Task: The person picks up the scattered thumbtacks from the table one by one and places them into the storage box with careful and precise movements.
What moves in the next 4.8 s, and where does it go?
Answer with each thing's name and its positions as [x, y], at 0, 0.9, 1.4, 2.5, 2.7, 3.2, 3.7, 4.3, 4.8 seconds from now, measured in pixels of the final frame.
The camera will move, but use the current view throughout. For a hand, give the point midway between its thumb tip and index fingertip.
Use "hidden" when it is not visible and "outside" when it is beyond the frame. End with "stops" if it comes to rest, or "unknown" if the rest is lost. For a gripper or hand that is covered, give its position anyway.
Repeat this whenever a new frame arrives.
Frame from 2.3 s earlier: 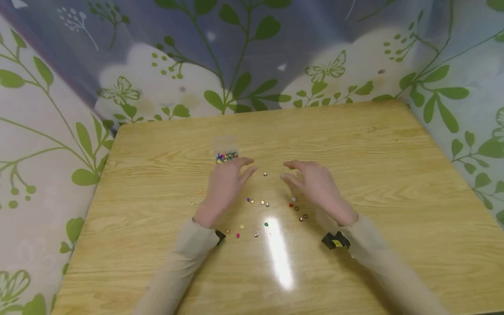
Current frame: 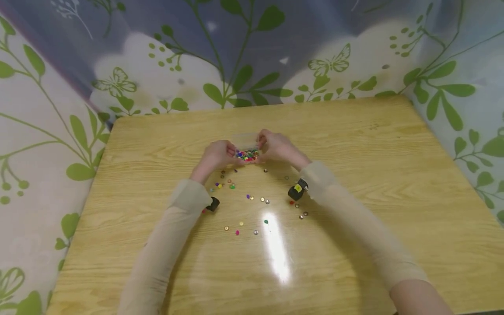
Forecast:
clear plastic thumbtack box: [247, 153] [256, 159] [263, 164] [269, 175] [270, 176] stops
left hand: [241, 158] [250, 164] [256, 170] [261, 180] [261, 181] [266, 179] stops
right hand: [257, 152] [266, 157] [272, 162] [277, 173] [277, 174] [278, 175] [278, 176] [310, 150] [303, 168]

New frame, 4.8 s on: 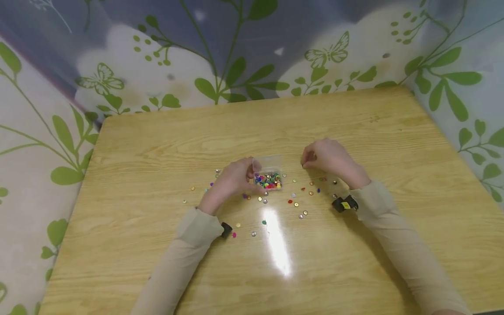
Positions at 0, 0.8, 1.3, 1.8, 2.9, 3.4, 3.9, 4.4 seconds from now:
silver thumbtack: [303, 165] [289, 158] [271, 173] hidden hidden hidden hidden hidden
brass thumbtack: [325, 169] [325, 169] [325, 169] [325, 169] [325, 169] [323, 170] [309, 166] [278, 169]
right hand: [302, 165] [289, 158] [273, 172] [278, 168] [321, 170] [320, 170] [309, 164] [278, 169]

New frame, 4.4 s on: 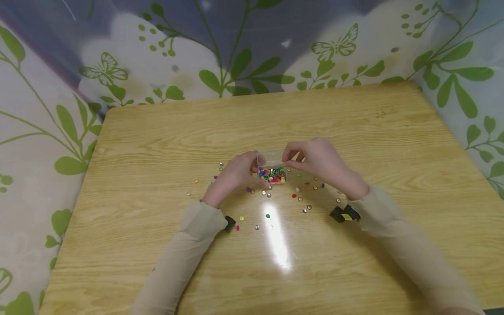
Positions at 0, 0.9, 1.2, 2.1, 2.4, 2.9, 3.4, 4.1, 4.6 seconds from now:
silver thumbtack: [339, 177] [339, 177] [339, 177] [334, 174] [328, 169] [300, 164] [280, 168] hidden hidden
right hand: [283, 163] [311, 148] [331, 160] [332, 174] [327, 169] [300, 164] [281, 166] [319, 164] [333, 189]

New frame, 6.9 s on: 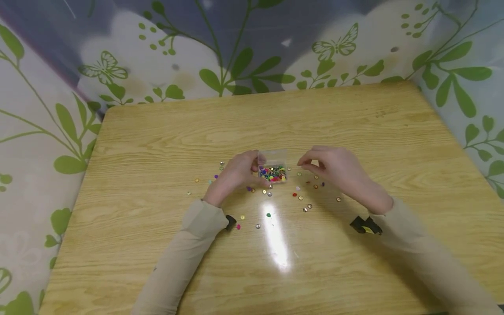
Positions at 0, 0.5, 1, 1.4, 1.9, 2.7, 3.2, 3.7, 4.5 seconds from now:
copper-red thumbtack: [339, 199] [339, 199] [335, 201] [324, 185] [305, 176] hidden hidden hidden hidden
pink thumbtack: [329, 173] [329, 173] [329, 173] [329, 173] [329, 173] [329, 173] [329, 173] [329, 173] [322, 159]
right hand: [298, 166] [329, 199] [333, 200] [323, 184] [304, 175] [272, 162] [303, 154] [324, 171] [320, 159]

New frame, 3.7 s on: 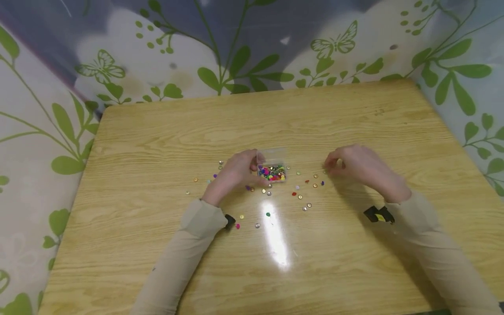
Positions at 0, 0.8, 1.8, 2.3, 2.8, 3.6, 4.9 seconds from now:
pink thumbtack: [328, 171] [321, 158] [276, 160] hidden hidden hidden hidden
gold thumbtack: [324, 172] [324, 172] hidden hidden [323, 170] [318, 162] [274, 156]
right hand: [324, 169] [319, 158] [278, 161] [289, 156] [320, 168] [318, 163] [278, 159]

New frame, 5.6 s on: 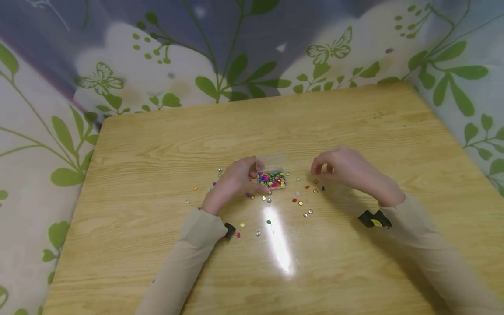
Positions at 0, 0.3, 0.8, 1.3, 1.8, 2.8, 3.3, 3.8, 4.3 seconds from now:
blue thumbtack: [323, 188] [323, 190] [315, 183] [298, 175] [276, 167] hidden hidden hidden hidden
silver thumbtack: [316, 181] [316, 181] [316, 181] [316, 181] [316, 181] [316, 181] [312, 178] [308, 172] [302, 170]
right hand: [312, 176] [318, 190] [315, 182] [299, 175] [277, 167] [310, 177] [312, 178] [309, 172] [303, 169]

